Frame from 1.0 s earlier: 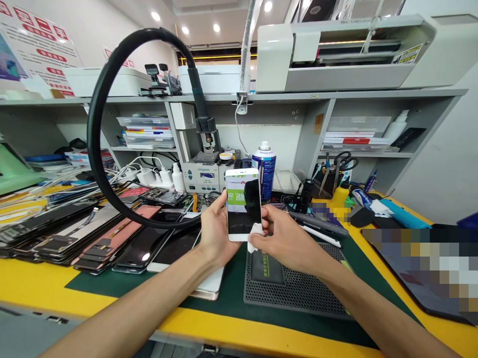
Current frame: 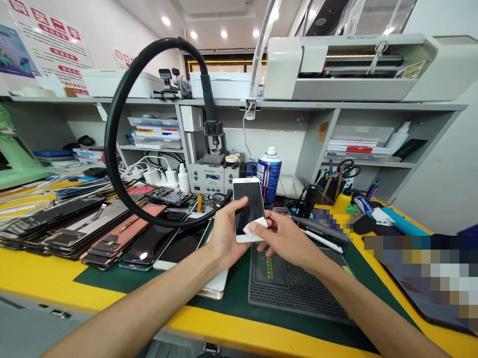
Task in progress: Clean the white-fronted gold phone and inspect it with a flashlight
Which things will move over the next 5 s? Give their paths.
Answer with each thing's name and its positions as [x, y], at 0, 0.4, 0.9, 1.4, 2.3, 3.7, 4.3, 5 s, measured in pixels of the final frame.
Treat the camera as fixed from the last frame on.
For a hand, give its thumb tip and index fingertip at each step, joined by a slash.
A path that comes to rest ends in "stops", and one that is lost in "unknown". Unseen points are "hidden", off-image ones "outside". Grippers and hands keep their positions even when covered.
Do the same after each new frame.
small white cleaning wipe: [256, 226] [259, 223] [263, 225] [265, 231] [267, 232] [247, 235] [266, 231] [261, 228]
left hand: [248, 200]/[264, 205] [251, 227]/[252, 219] [255, 233]/[254, 218] [235, 191]/[259, 201] [234, 192]/[263, 200] [235, 195]/[262, 198] [232, 192]/[258, 194] [228, 192]/[254, 195]
right hand: [250, 223]/[253, 225] [251, 218]/[252, 223] [251, 226]/[258, 227] [254, 236]/[252, 224] [256, 234]/[260, 232] [240, 240]/[249, 220] [256, 233]/[257, 230] [251, 232]/[255, 227]

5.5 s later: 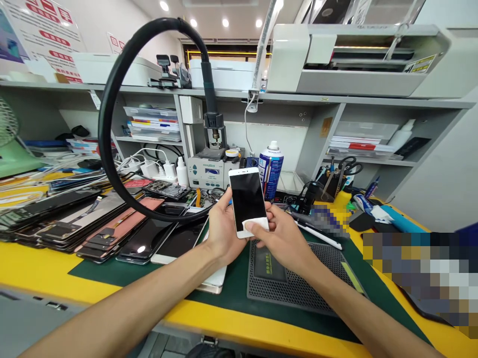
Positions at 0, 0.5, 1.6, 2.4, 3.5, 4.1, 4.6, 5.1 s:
white-fronted gold phone: [248, 201] [246, 200] [257, 207] [263, 217] [267, 222] [265, 217] [272, 227] [267, 224]
small white cleaning wipe: [256, 225] [271, 222] [275, 215] [281, 204] [282, 194] [269, 216] [277, 204] [264, 216]
left hand: [234, 190]/[263, 195] [232, 187]/[259, 190] [243, 190]/[275, 200] [250, 196]/[279, 211] [254, 198]/[286, 223] [255, 196]/[282, 206] [260, 201]/[295, 229] [257, 200]/[290, 219]
right hand: [247, 222]/[252, 215] [256, 222]/[255, 223] [268, 216]/[265, 181] [272, 199]/[279, 199] [274, 192]/[275, 217] [259, 212]/[266, 208] [267, 200]/[271, 209] [259, 213]/[266, 205]

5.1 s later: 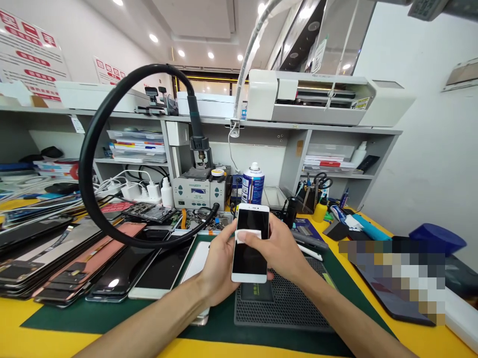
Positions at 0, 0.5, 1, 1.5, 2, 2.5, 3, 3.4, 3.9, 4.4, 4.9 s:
white-fronted gold phone: [251, 243] [258, 251] [252, 244] [244, 234] stops
small white cleaning wipe: [247, 235] [257, 214] [248, 242] [235, 259] [258, 254] [252, 250] [239, 250] [260, 247] [248, 243] [249, 238] [260, 236]
left hand: [241, 220]/[271, 236] [248, 224]/[277, 249] [245, 222]/[268, 242] [234, 216]/[259, 219] [229, 214]/[252, 218] [229, 213]/[255, 217] [231, 214]/[259, 219] [228, 214]/[256, 219] [230, 215]/[256, 217] [231, 215]/[259, 218] [229, 215]/[260, 220]
right hand: [242, 232]/[250, 224] [252, 212]/[256, 230] [241, 246]/[252, 223] [229, 268]/[243, 218] [254, 263]/[240, 226] [245, 254]/[243, 234] [234, 254]/[241, 227] [251, 251]/[247, 239] [240, 246]/[241, 233] [241, 238]/[244, 236] [249, 236]/[254, 243]

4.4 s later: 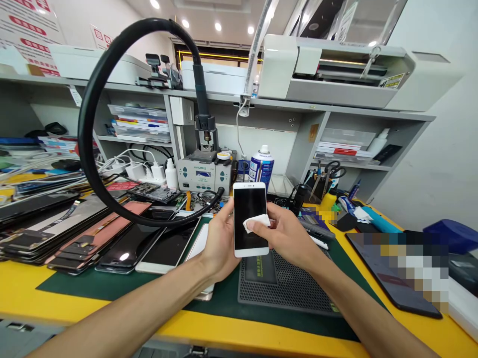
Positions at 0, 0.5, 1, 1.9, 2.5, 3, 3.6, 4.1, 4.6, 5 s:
white-fronted gold phone: [250, 219] [250, 219] [255, 221] [250, 227] [252, 226] [252, 229] [255, 231] stops
small white cleaning wipe: [256, 222] [269, 220] [250, 216] [257, 217] [259, 221] [268, 213] [258, 211] [269, 210] [251, 210] [270, 208]
left hand: [238, 198]/[267, 203] [236, 197]/[268, 205] [243, 202]/[266, 203] [237, 198]/[263, 204] [235, 197]/[265, 204] [237, 197]/[273, 215] [239, 199]/[265, 207] [238, 198]/[273, 217] [240, 201]/[258, 199] [234, 197]/[273, 224]
right hand: [248, 221]/[251, 220] [257, 220]/[262, 227] [244, 218]/[250, 210] [248, 219]/[257, 221] [251, 222]/[255, 220] [258, 214]/[266, 225] [250, 210]/[255, 218] [259, 210]/[264, 222] [244, 211]/[253, 208] [259, 205]/[264, 224]

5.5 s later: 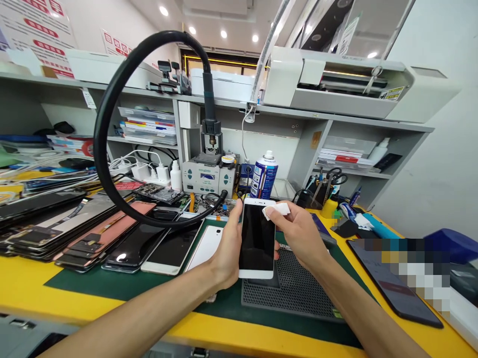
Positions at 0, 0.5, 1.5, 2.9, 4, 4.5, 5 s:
small white cleaning wipe: [276, 209] [260, 205] [283, 201] [272, 206] [287, 212] [271, 210] [259, 206]
left hand: [241, 201]/[278, 226] [249, 206]/[261, 202] [243, 202]/[280, 228] [246, 202]/[282, 229] [245, 202]/[281, 230] [246, 202]/[280, 223] [248, 205]/[266, 207]
right hand: [265, 207]/[270, 216] [252, 208]/[265, 210] [271, 199]/[272, 220] [262, 206]/[263, 218] [275, 210]/[273, 221] [263, 210]/[267, 215] [252, 210]/[262, 210]

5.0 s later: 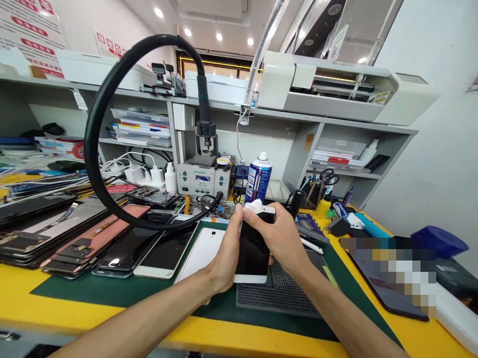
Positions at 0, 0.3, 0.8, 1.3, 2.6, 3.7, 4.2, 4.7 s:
small white cleaning wipe: [253, 207] [250, 210] [277, 216] [272, 219] [267, 223] [244, 223] [254, 228] [272, 235]
left hand: [242, 206]/[261, 208] [239, 205]/[257, 207] [240, 204]/[275, 233] [238, 203]/[273, 231] [238, 203]/[275, 230] [238, 203]/[259, 208] [240, 203]/[270, 221] [240, 203]/[274, 227]
right hand: [246, 211]/[256, 212] [244, 215]/[256, 212] [267, 219]/[269, 222] [262, 225]/[261, 217] [258, 227]/[261, 218] [240, 230]/[255, 208] [249, 235]/[253, 208] [264, 243]/[254, 210]

